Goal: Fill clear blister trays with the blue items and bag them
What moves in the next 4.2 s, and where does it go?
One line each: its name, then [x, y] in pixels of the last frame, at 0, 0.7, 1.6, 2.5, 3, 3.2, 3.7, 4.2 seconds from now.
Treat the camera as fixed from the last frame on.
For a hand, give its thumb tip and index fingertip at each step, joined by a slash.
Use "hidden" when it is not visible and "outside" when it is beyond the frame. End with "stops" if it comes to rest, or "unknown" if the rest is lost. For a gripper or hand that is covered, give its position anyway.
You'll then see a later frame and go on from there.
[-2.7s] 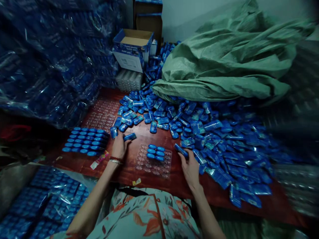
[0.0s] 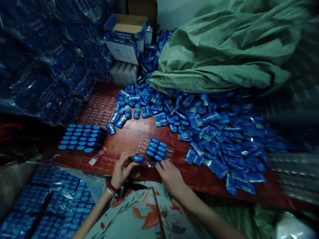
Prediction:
small blue packet: [137, 159] [148, 158] [154, 165] [149, 162] [145, 163] [145, 160] hidden hidden
left hand: [137, 160]/[136, 156] [142, 157]/[148, 153] [148, 166]/[152, 165] [145, 163]/[142, 161] [142, 162]/[141, 164] [142, 161]/[141, 163] [138, 155]/[139, 152] [121, 133]/[117, 127]
right hand: [163, 169]/[156, 166] [162, 164]/[156, 160] [167, 168]/[161, 162] [153, 163]/[151, 158] [151, 169]/[147, 165] [150, 167]/[146, 163] [146, 161]/[143, 157] [128, 125]/[121, 124]

